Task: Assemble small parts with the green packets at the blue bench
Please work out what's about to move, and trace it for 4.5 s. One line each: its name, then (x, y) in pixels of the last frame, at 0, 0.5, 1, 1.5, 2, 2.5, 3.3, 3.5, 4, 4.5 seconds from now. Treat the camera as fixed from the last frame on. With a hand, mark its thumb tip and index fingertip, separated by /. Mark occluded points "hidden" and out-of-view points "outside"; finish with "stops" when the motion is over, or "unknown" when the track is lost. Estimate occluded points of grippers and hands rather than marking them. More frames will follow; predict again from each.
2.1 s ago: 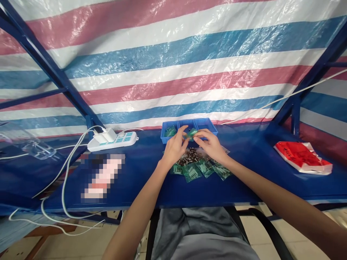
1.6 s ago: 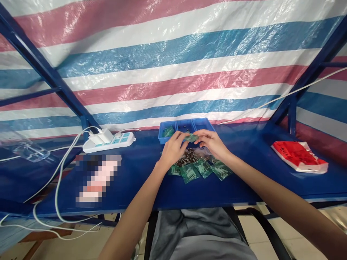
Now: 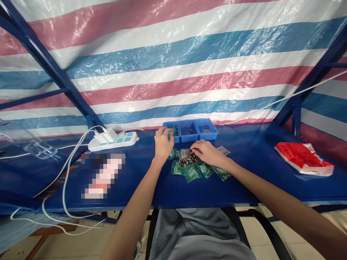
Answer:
left hand: (171, 134)/(173, 132) (185, 144)/(188, 142) (189, 148)/(190, 147) (191, 147)/(189, 146) (191, 145)/(189, 144) (192, 145)/(192, 145) (192, 143)/(193, 141) (192, 145)/(193, 142) (193, 143)/(192, 146) (193, 143)/(191, 147)
right hand: (193, 150)/(189, 153) (196, 148)/(191, 152) (196, 143)/(193, 144) (195, 144)/(191, 146) (193, 144)/(191, 146) (195, 143)/(194, 148) (194, 142)/(194, 144) (193, 142)/(196, 145) (196, 141)/(193, 142) (195, 143)/(194, 145)

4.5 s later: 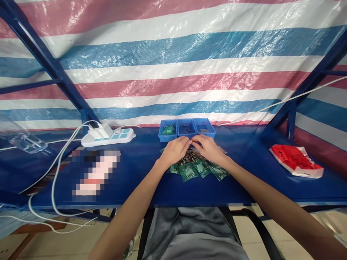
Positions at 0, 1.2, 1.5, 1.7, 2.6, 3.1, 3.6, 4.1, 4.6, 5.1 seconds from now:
small dark metal part: (191, 141) (192, 140) (191, 140) (191, 141) (189, 129) hidden hidden hidden hidden hidden
small clear plastic bag: hidden hidden hidden hidden hidden hidden (207, 152) (199, 147) (196, 146) (194, 144)
left hand: (191, 142)/(188, 146) (190, 143)/(191, 141) (190, 142)/(190, 143) (190, 142)/(189, 143) (180, 137)/(182, 136) (183, 145)/(185, 145) (182, 143)/(184, 145) (189, 146)/(190, 139) (195, 150)/(195, 146) (190, 141)/(190, 142)
right hand: (192, 142)/(191, 144) (192, 143)/(193, 148) (194, 141)/(192, 142) (193, 142)/(190, 143) (190, 129)/(189, 124) (203, 142)/(199, 144) (204, 151)/(203, 150) (197, 142)/(198, 138) (196, 141)/(193, 142) (194, 143)/(193, 143)

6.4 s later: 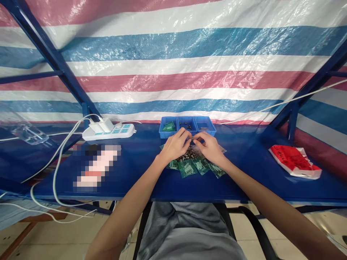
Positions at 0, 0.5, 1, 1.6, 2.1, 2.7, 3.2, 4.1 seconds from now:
small clear plastic bag: (193, 142) (193, 140) (194, 140) (195, 141) (192, 136) (205, 130) (202, 126) (202, 126)
left hand: (190, 141)/(190, 139) (191, 142)/(191, 139) (189, 138)/(190, 137) (192, 140)/(193, 136) (188, 137)/(187, 139) (183, 135)/(186, 131) (176, 133)/(175, 134) (180, 141)/(181, 142)
right hand: (195, 140)/(193, 140) (194, 140)/(195, 142) (198, 136)/(194, 140) (199, 135)/(197, 139) (194, 139)/(193, 142) (205, 128)/(205, 132) (192, 143)/(192, 145) (194, 146)/(190, 149)

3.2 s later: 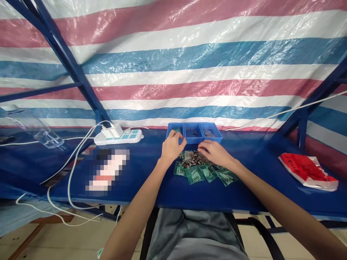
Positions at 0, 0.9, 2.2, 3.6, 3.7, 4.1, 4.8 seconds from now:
left hand: (184, 138)/(182, 139) (187, 146)/(188, 147) (187, 146)/(188, 148) (196, 150)/(193, 151) (197, 150)/(193, 151) (198, 148)/(196, 148) (197, 143)/(194, 150)

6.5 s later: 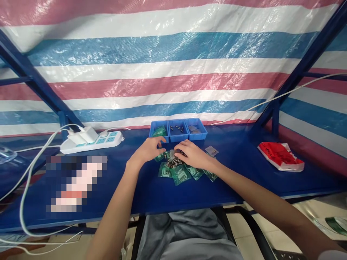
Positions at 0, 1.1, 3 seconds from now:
left hand: (164, 149)/(166, 144) (161, 148)/(158, 146) outside
right hand: (176, 153)/(175, 154) (221, 154)/(216, 150) unknown

